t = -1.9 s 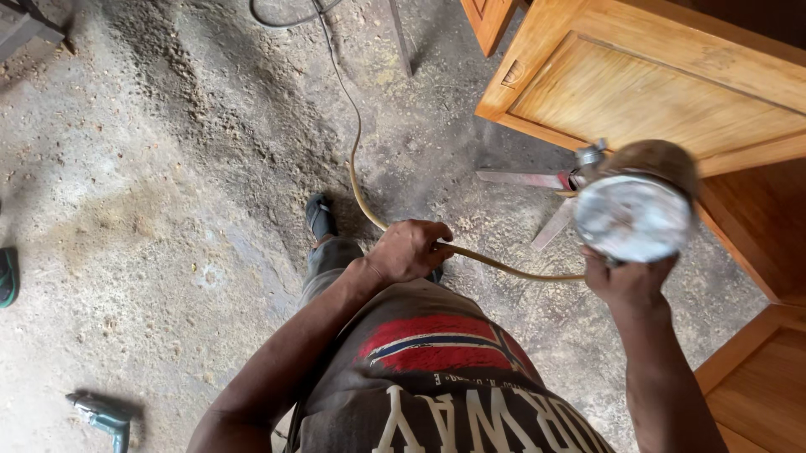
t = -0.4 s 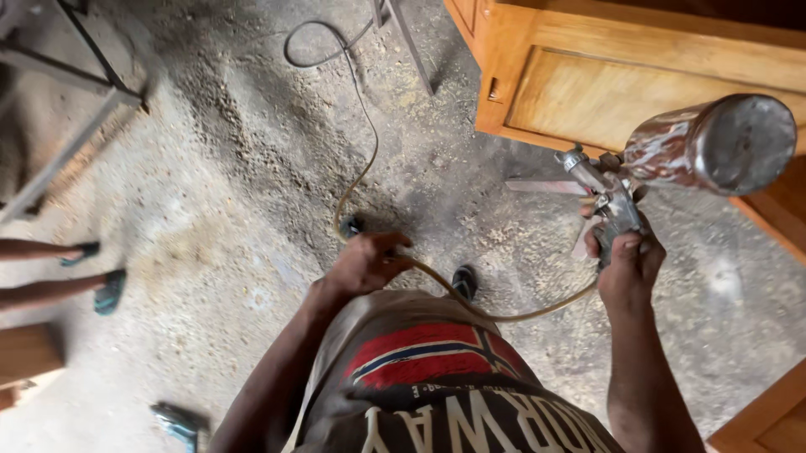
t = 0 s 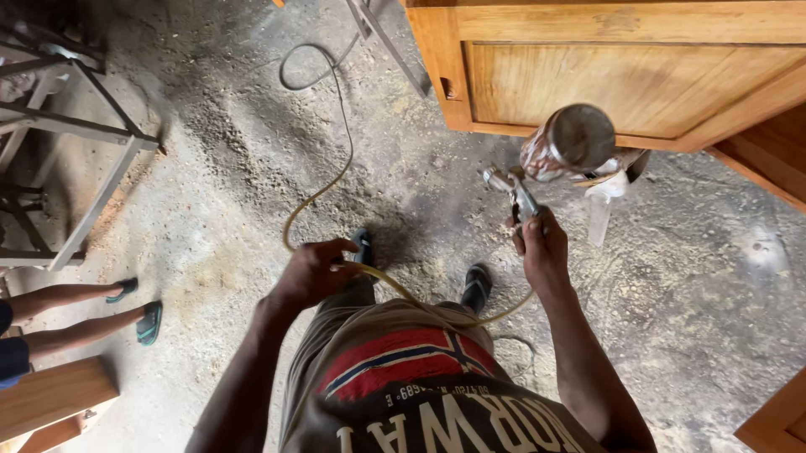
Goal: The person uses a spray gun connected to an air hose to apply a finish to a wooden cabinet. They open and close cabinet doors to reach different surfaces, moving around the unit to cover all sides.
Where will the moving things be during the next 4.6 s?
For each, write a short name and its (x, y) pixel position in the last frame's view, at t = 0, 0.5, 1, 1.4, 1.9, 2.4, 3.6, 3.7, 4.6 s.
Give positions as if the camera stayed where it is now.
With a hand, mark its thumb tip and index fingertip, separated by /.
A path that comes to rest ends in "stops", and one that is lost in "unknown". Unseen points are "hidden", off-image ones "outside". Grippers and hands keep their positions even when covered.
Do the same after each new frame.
metal spray gun with paint cup: (548, 164) (542, 210) (486, 173) (531, 216) (624, 163) outside outside outside (753, 353)
yellowish air hose: (290, 239) (341, 222) (330, 217) (325, 215) (317, 212) (337, 225) (363, 234) (373, 238) (383, 244)
left hand: (356, 271)/(357, 255) (411, 259)/(409, 252) (393, 253)/(391, 244) (387, 260)/(387, 247) (382, 250)/(385, 241) (405, 269)/(405, 261) (424, 285)/(424, 276) (431, 296)/(439, 283) (445, 287)/(449, 280)
right hand: (532, 213)/(517, 215) (500, 253)/(533, 235) (458, 225)/(502, 223) (482, 262)/(512, 258) (554, 223)/(562, 213) (785, 298)/(778, 276) (761, 415)/(792, 359) (743, 417)/(786, 363) (640, 351)/(685, 333)

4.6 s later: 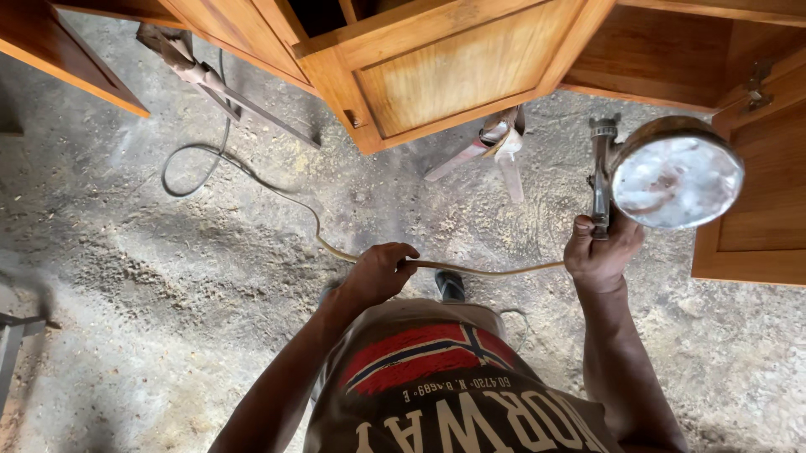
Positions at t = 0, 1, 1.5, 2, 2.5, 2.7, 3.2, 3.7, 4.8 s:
metal spray gun with paint cup: (649, 174) (641, 133) (754, 118) (606, 133) (595, 119) (661, 105) (566, 130) (610, 102) (523, 131)
yellowish air hose: (343, 255) (440, 245) (450, 240) (428, 235) (412, 251) (420, 233) (425, 235) (419, 233) (417, 240)
left hand: (417, 264)/(417, 257) (512, 262)/(506, 253) (520, 235)/(516, 237) (501, 241)/(498, 238) (489, 249)/(485, 247) (492, 237)/(487, 230) (502, 236)/(495, 231) (494, 230)/(487, 227) (491, 233)/(485, 229)
right hand: (586, 215)/(603, 191) (631, 177)/(635, 164) (677, 166)/(716, 127) (599, 175)/(602, 159) (585, 157)/(595, 135) (629, 159)/(661, 105) (582, 170)/(593, 143) (597, 146)/(614, 109) (548, 165)/(553, 135)

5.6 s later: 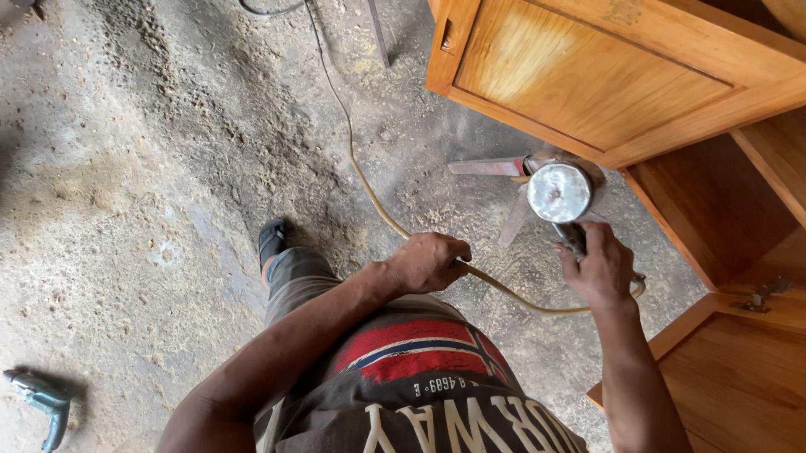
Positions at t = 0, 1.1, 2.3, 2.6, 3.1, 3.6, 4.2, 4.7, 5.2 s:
metal spray gun with paint cup: (562, 199) (563, 185) (590, 163) (513, 161) (550, 169) (483, 244) (534, 315) (503, 237) (533, 253)
yellowish air hose: (394, 226) (390, 230) (380, 232) (369, 235) (293, 243) (269, 194) (312, 171) (319, 162) (335, 174)
left hand: (463, 270)/(461, 264) (462, 270)/(460, 263) (454, 266)/(456, 254) (446, 267)/(445, 258) (368, 270)/(367, 254) (337, 247)/(345, 227) (301, 203)/(310, 194) (301, 196)/(316, 184) (315, 201)/(328, 191)
right hand: (559, 246)/(585, 222) (556, 231)/(581, 207) (562, 208)/(594, 168) (519, 206)/(533, 179) (517, 217)/(536, 175) (446, 270)/(475, 253) (452, 312)/(474, 306) (452, 251)/(455, 261) (482, 254)/(481, 267)

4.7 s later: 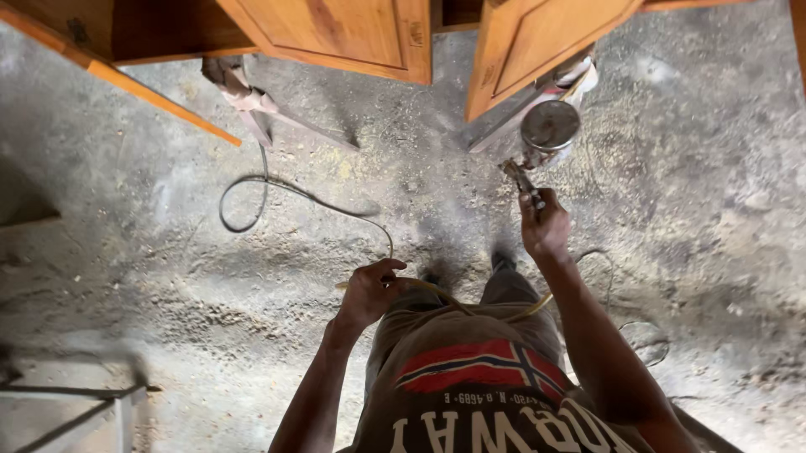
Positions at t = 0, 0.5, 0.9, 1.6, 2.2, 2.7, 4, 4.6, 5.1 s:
metal spray gun with paint cup: (542, 145) (568, 130) (636, 119) outside outside outside outside outside outside
yellowish air hose: (389, 252) (405, 246) (386, 251) (511, 269) (632, 341) (695, 384) (561, 214) (550, 207) (594, 193)
left hand: (406, 283)/(403, 266) (416, 275)/(414, 260) (447, 259)/(443, 244) (491, 250)/(498, 237) (613, 313)/(617, 312) (763, 371)/(767, 354) (612, 216)/(608, 218) (607, 218)/(605, 218) (606, 228)/(605, 229)
right hand: (525, 194)/(534, 198) (542, 172)/(551, 181) (596, 159)/(598, 169) (793, 281)/(792, 274) outside outside (750, 158)/(757, 157) (768, 163)/(779, 171) outside

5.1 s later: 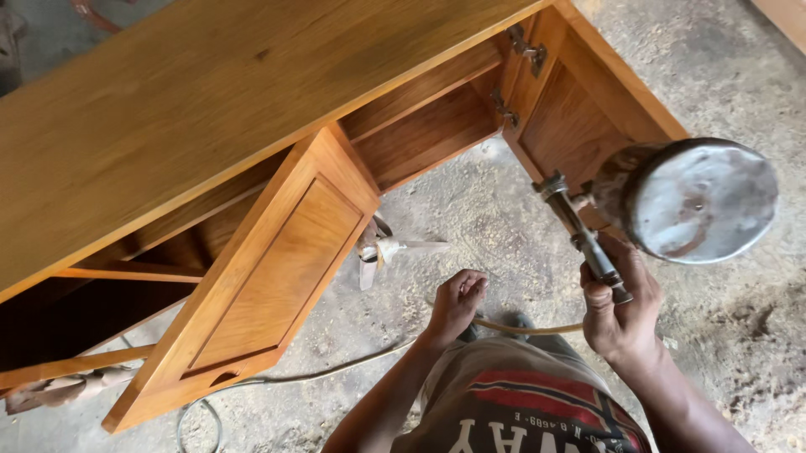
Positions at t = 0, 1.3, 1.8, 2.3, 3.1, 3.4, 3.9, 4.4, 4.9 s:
metal spray gun with paint cup: (655, 208) (805, 282) outside outside outside outside outside outside (510, 91)
yellowish air hose: (401, 345) (398, 387) (607, 347) (660, 320) (644, 221) (568, 240) (693, 255) (679, 271) (677, 270)
wooden cabinet door with reddish panel: (586, 120) (586, 120) (558, 148) (519, 176) (514, 36) stops
left hand: (484, 281)/(486, 278) (545, 243)/(543, 243) (523, 246)/(556, 245) (453, 290)/(487, 270) (525, 233)/(514, 244) (611, 195)/(598, 204) (633, 188)/(631, 202) (630, 206)/(632, 215) (638, 196)/(625, 207)
right hand: (597, 283)/(593, 245) outside/(767, 320) outside outside outside/(715, 12) outside outside outside/(572, 18) (554, 89)/(517, 88)

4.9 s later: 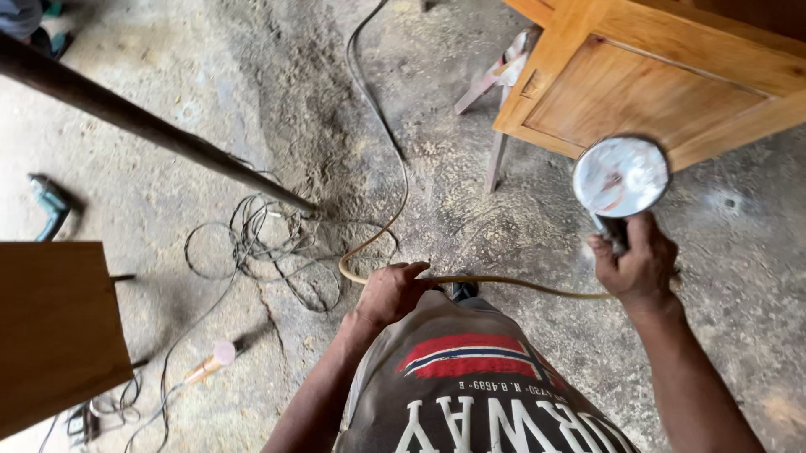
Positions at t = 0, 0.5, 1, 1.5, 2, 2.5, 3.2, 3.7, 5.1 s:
metal spray gun with paint cup: (620, 186) (557, 190) (765, 218) (596, 242) (665, 275) (580, 259) (660, 293) (776, 333) (789, 157)
yellowish air hose: (348, 271) (361, 265) (367, 264) (370, 240) (368, 236) (371, 237) (409, 247) (420, 253) (380, 249)
left hand: (431, 282)/(427, 270) (445, 281)/(441, 260) (444, 276)/(439, 257) (441, 277)/(440, 255) (436, 278)/(435, 258) (439, 280)/(437, 259) (479, 304)/(485, 289) (488, 303)/(494, 290) (462, 271)/(455, 250)
right hand: (594, 237)/(623, 205) (560, 240)/(580, 214) (676, 278)/(671, 248) (552, 279)/(558, 279) (596, 300)/(599, 303) (540, 292)/(548, 291) (621, 327)/(663, 311) (690, 349)/(769, 321) (713, 230)/(707, 203)

